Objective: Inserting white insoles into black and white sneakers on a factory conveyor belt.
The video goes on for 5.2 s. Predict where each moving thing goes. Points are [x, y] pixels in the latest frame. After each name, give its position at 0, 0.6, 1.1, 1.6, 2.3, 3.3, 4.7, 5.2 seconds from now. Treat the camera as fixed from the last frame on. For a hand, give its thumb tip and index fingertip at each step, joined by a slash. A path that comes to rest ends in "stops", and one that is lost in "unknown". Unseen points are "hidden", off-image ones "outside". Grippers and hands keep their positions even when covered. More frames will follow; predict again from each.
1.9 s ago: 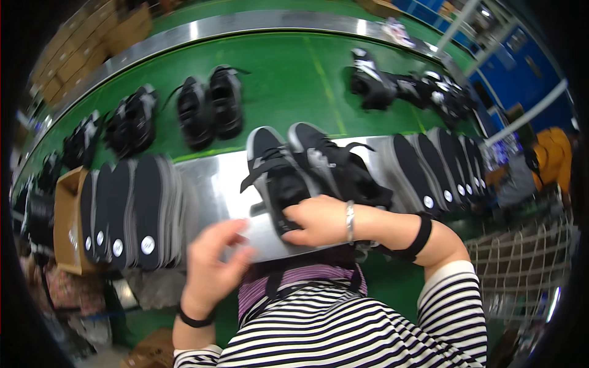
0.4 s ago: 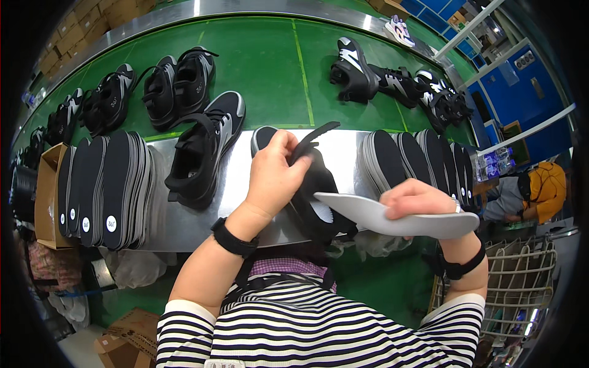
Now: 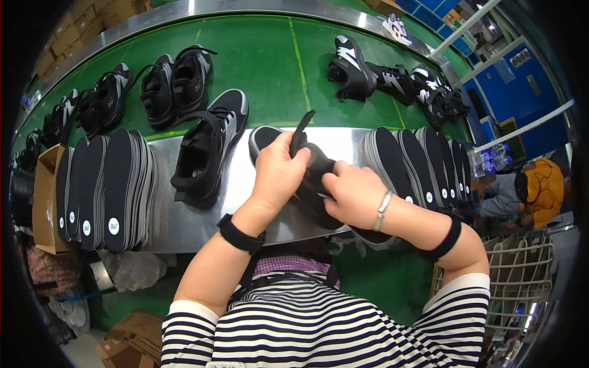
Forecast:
black and grey strap sneaker: [210, 149] [210, 149] [210, 149] [210, 149] [210, 149] [210, 149] [277, 157] [310, 171]
black and grey strap sneaker: [308, 179] [316, 179] [318, 175] [326, 178] [333, 178] [335, 175] [352, 148] [352, 138]
black and grey insole: [354, 216] hidden hidden [340, 194] [354, 195] hidden hidden hidden
left hand: [305, 149]/[303, 142] [314, 151]/[309, 147] [321, 151]/[316, 145] [323, 154]/[317, 145] [333, 155]/[327, 148] [44, 198]/[46, 194] [283, 150]/[276, 146] [311, 167]/[306, 163]
right hand: [330, 201]/[337, 191] [329, 191]/[329, 188] [341, 197]/[337, 196] [355, 224]/[352, 208] [339, 167]/[338, 176] [378, 225]/[378, 210] [302, 225]/[302, 204] [347, 183]/[362, 179]

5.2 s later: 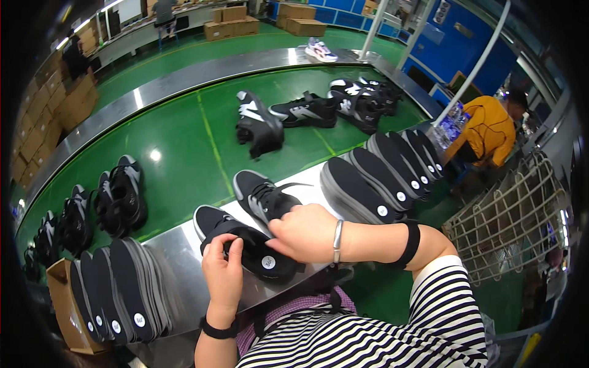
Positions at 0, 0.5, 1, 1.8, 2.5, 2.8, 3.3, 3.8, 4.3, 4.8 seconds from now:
black and grey strap sneaker: [244, 244] [250, 236] [170, 184] stops
black and grey strap sneaker: [267, 201] [262, 190] [190, 159] stops
black and grey strap sneaker: [260, 124] [260, 124] [260, 124] [262, 134] [278, 130] [256, 175] [270, 221] [270, 219] [275, 220] [292, 231]
black and grey strap sneaker: [304, 112] [304, 112] [304, 112] [290, 109] [298, 110] [308, 146] [313, 195] stops
black and grey insole: hidden hidden hidden hidden hidden hidden [370, 183] [370, 183] [368, 178] [353, 190]
left hand: [239, 242]/[235, 240] outside outside [231, 287]/[208, 268] [234, 269]/[216, 254] [254, 233]/[238, 218] [274, 237]/[269, 239] [241, 214]/[259, 208] [284, 218]/[278, 204] [277, 201]/[276, 206]
right hand: [272, 246]/[288, 235] [284, 226]/[274, 211] [223, 151]/[218, 146] [291, 135]/[289, 121] [307, 133]/[305, 123] [289, 190]/[293, 177] [310, 259]/[313, 247] [302, 259]/[308, 247] [363, 193]/[374, 176] [370, 202]/[372, 196]

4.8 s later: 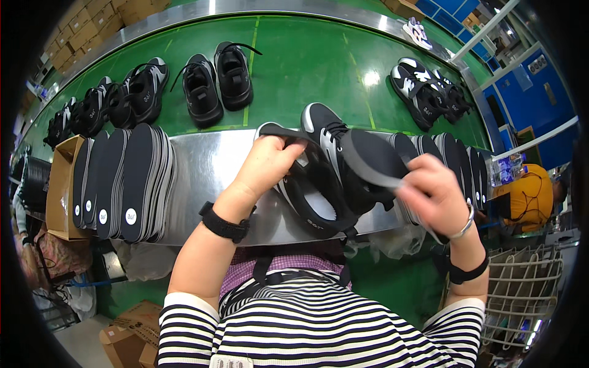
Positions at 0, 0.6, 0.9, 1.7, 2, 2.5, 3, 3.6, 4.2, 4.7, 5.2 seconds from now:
black and grey strap sneaker: [306, 184] [307, 183] [305, 189] [296, 190] [301, 188] [307, 189] [281, 172] [254, 176] [276, 166] [280, 155] [281, 143]
black and grey strap sneaker: [339, 152] [339, 152] [339, 152] [339, 152] [339, 152] [339, 152] [339, 152] [339, 152] [339, 152] [374, 157] [349, 173]
black and grey insole: [391, 170] [326, 197] [328, 199] [324, 200] [323, 201] [326, 211] [283, 188] [280, 192] hidden hidden hidden
left hand: [304, 144]/[302, 150] [309, 147]/[304, 148] [307, 150]/[303, 154] [299, 158]/[297, 157] [302, 158]/[300, 158] [306, 178]/[305, 172] [271, 128]/[262, 120] [90, 190]/[95, 179] [147, 197]/[140, 183] [291, 207]/[279, 193] [336, 198]/[330, 141]
right hand: [403, 194]/[408, 188] [324, 225]/[344, 206] [355, 224]/[354, 217] [336, 217]/[334, 211] [347, 238]/[337, 217] [321, 181]/[316, 184] [353, 175]/[349, 182] [298, 225]/[292, 196] [294, 234]/[303, 202] [387, 201]/[394, 188] [403, 171]/[407, 156]

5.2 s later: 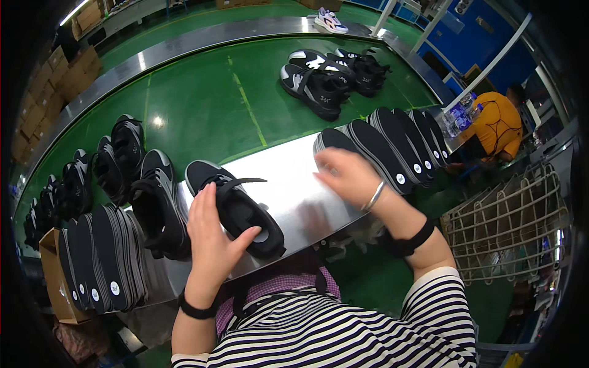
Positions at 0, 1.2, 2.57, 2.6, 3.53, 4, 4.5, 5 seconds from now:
black and grey strap sneaker: [236, 208] [248, 207] [261, 207] [261, 207] [271, 204] [273, 203] [277, 205] [243, 216]
black and grey insole: [341, 147] [308, 227] hidden hidden [292, 214] hidden hidden hidden
small clear plastic film: hidden hidden hidden hidden hidden hidden [275, 192] [290, 175]
left hand: [248, 230]/[213, 183] [241, 182]/[233, 179] [247, 179]/[243, 179] [248, 179]/[243, 179] [255, 178]/[251, 180] [257, 177]/[253, 178] [260, 179]/[257, 177] [282, 181]/[254, 167]
right hand: [314, 177]/[318, 158] [299, 227]/[308, 228] [293, 219]/[292, 218] [295, 220]/[294, 219] [311, 236]/[295, 213] [316, 241]/[301, 215] [280, 195]/[284, 204] [324, 179]/[330, 191]

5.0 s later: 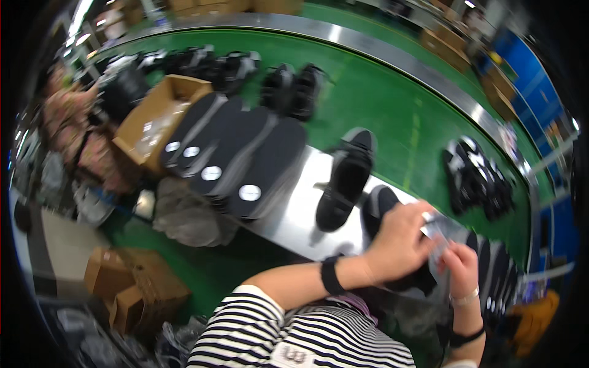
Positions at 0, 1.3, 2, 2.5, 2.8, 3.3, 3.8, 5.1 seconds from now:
black and grey strap sneaker: [346, 179] [364, 190] [372, 207] [393, 136] [391, 132] [397, 125] [388, 131] [388, 131]
black and grey strap sneaker: [391, 230] [403, 212] [413, 220] [424, 142] [420, 140] stops
black and grey strap sneaker: [477, 170] [477, 170] [477, 170] [477, 170] [477, 170] [477, 170] [477, 170] [477, 187]
left hand: [435, 232]/[426, 209] [372, 252]/[378, 231] [375, 279]/[378, 267] [363, 241]/[365, 220] [331, 257]/[321, 219] [333, 266]/[322, 221] [333, 265]/[321, 222] [350, 254]/[350, 223]
right hand: [445, 252]/[441, 262] [405, 264]/[415, 255] [394, 249]/[403, 258] [418, 162]/[423, 165] [405, 162]/[406, 148] [394, 180]/[400, 176] [457, 156]/[461, 145] [460, 195]/[466, 187]

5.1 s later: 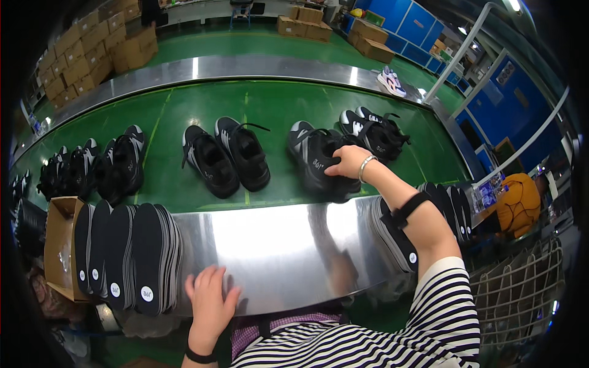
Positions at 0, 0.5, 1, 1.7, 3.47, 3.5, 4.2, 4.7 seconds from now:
black and grey strap sneaker: [316, 161] [292, 253] [302, 256] [305, 257] [312, 253] [312, 253] [313, 255] [293, 271]
black and grey strap sneaker: [342, 156] [338, 233] stops
black and grey insole: hidden [404, 229] [400, 225] [324, 263] hidden hidden [322, 270] hidden
small clear plastic film: hidden hidden hidden hidden hidden hidden [339, 229] [268, 284]
left hand: [239, 295]/[222, 269] [296, 266]/[279, 235] [308, 242]/[301, 232] [304, 226]/[300, 227] [312, 227]/[311, 231] [311, 227]/[312, 231] [297, 219]/[299, 217] [257, 290]/[263, 277]
right hand: [329, 173]/[335, 159] [357, 279]/[361, 257] [395, 232]/[407, 220] [318, 275]/[328, 264] [334, 288]/[322, 261] [333, 288]/[320, 260] [351, 237]/[348, 249] [334, 285]/[334, 281]

